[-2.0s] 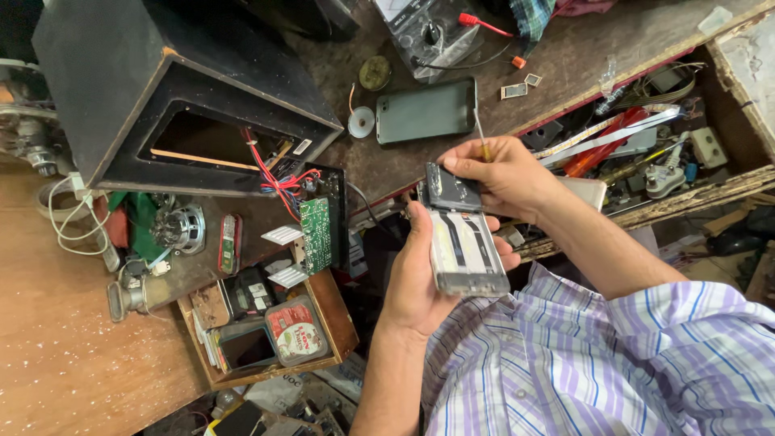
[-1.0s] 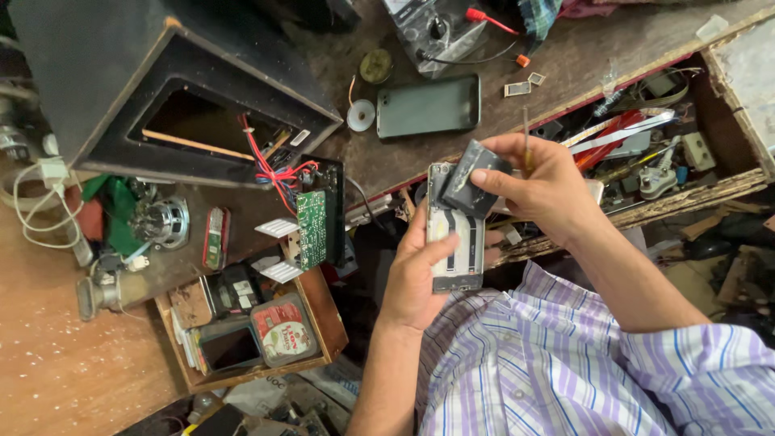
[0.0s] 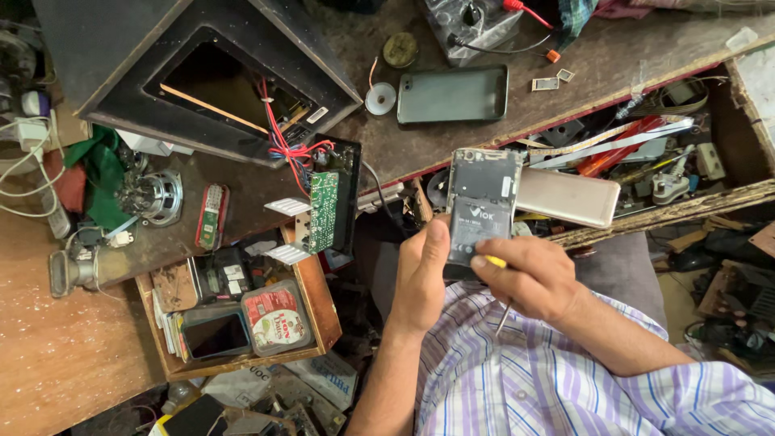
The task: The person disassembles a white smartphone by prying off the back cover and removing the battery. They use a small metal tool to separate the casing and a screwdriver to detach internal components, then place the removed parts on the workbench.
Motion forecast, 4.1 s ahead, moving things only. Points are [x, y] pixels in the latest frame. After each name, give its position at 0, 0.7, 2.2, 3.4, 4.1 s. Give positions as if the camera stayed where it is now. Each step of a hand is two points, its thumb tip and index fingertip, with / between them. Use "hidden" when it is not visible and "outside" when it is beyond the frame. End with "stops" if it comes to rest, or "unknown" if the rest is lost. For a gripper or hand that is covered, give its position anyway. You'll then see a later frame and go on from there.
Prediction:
opened white smartphone body: [482, 208] [479, 220] [438, 216] [405, 225] [384, 265]
black phone battery with yellow sticker: [480, 233] [466, 250] [441, 237] [410, 247] [381, 288]
gold phone back cover: [567, 197] [567, 197] [597, 114] [447, 113] [447, 113]
small yellow screwdriver: [499, 272] hidden [604, 72] stops
wooden drawer full of tools and parts: [618, 163] [618, 163] [618, 163] [576, 185] [563, 213]
left hand: [434, 227]/[476, 227] [476, 254]/[468, 231] [419, 232]/[440, 220] [408, 250]/[411, 235] [371, 290]/[382, 272]
right hand: [480, 268]/[480, 260] [522, 315]/[520, 276] [681, 110]/[684, 78] [545, 267]/[535, 242] outside

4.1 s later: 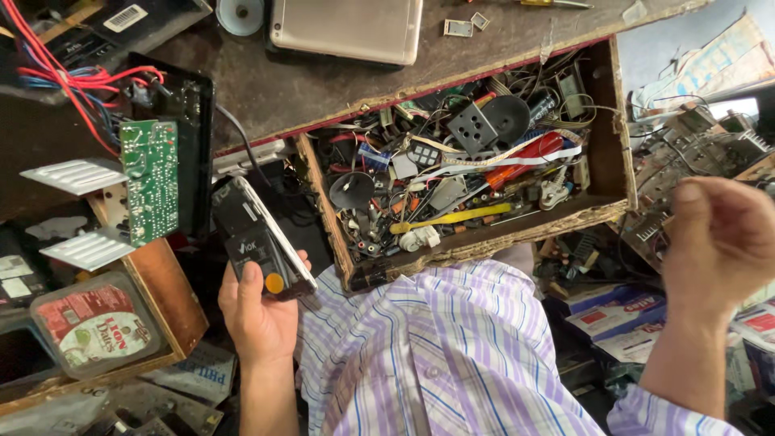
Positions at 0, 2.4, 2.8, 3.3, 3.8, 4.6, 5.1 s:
opened white smartphone body: [264, 230] [31, 404] [81, 337] [191, 253] [189, 269] [194, 255] [181, 269]
black phone battery with yellow sticker: [262, 260] [29, 433] [79, 363] [223, 292] [222, 306] [219, 292] [203, 301]
wooden drawer full of tools and parts: [466, 163] [466, 163] [466, 163] [480, 172] [467, 207] [473, 191] [473, 191]
left hand: [248, 266]/[261, 239] outside/[71, 380] [39, 387]/[82, 320] [216, 317]/[201, 273] [207, 336]/[211, 293] [218, 322]/[216, 285] [207, 324]/[206, 293]
right hand: [688, 187]/[697, 185] [694, 211]/[705, 189] [662, 245]/[675, 221] [463, 273]/[471, 232] [479, 289]/[468, 268] [470, 158]/[486, 126] [578, 165]/[578, 149]

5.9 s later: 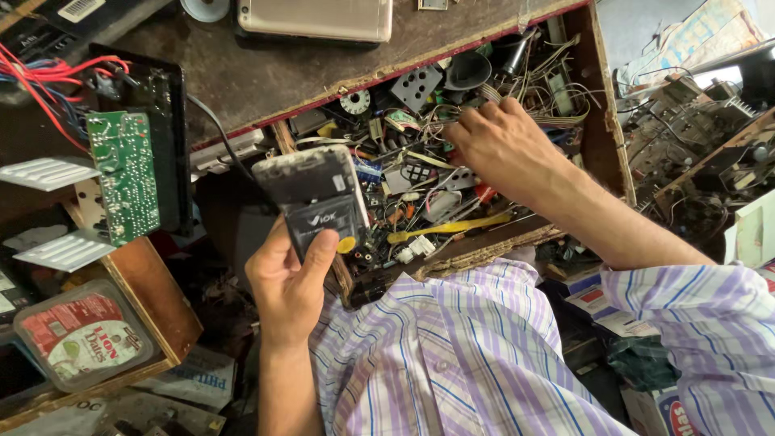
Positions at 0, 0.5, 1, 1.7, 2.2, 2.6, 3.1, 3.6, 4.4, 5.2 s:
opened white smartphone body: [312, 194] [361, 157] [346, 156] [328, 164] [383, 171] [399, 175] [415, 191] [428, 202] [445, 207] [445, 205]
black phone battery with yellow sticker: [325, 225] [363, 187] [353, 187] [336, 194] [378, 196] [401, 198] [410, 217] hidden hidden hidden
red and yellow handled cutting pliers: hidden hidden [557, 74] [572, 75] [538, 154] [545, 152] [532, 186] [505, 228] [489, 221] [498, 223]
left hand: [331, 235]/[329, 216] [369, 193]/[369, 181] [357, 190]/[358, 177] [338, 199]/[342, 184] [386, 199]/[379, 190] [407, 202]/[398, 188] [415, 223]/[401, 206] [416, 238]/[410, 220] [415, 245]/[419, 224] [418, 242]/[421, 225]
right hand: [461, 166]/[460, 137] [553, 138]/[547, 110] [524, 142]/[527, 115] [579, 94]/[576, 82] [555, 163]/[497, 142] [555, 176]/[533, 133] [564, 189]/[502, 152] [520, 245]/[495, 188] [504, 228]/[483, 178] [493, 236]/[516, 203]

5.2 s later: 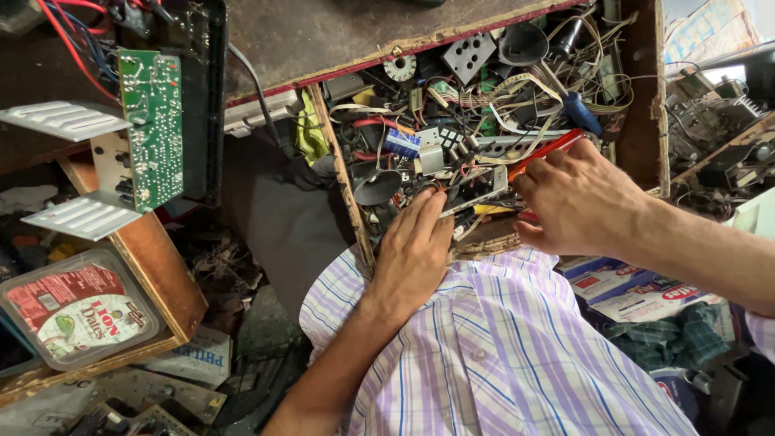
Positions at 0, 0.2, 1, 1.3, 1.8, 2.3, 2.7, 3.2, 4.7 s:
opened white smartphone body: [472, 193] [470, 193] [509, 134] [448, 124] [396, 145] [396, 167] [457, 54] [366, 134] [412, 164]
black phone battery with yellow sticker: hidden hidden [524, 183] outside outside outside stops
gold phone back cover: outside outside outside outside outside outside outside outside [426, 159]
red and yellow handled cutting pliers: [526, 214] [524, 211] [535, 169] [540, 151] stops
left hand: [440, 232]/[445, 214] [436, 235]/[445, 209] [504, 197]/[509, 172] [450, 164]/[444, 124] [401, 177]/[370, 114] [337, 155]/[425, 134] [365, 55]/outside [261, 167]/[339, 79] [287, 74]/[442, 60]
right hand: [522, 228]/[546, 194] [519, 227]/[543, 211] [515, 193]/[516, 170] [677, 35]/[663, 16] outside outside [506, 122]/[481, 102] outside [524, 103]/[394, 99]

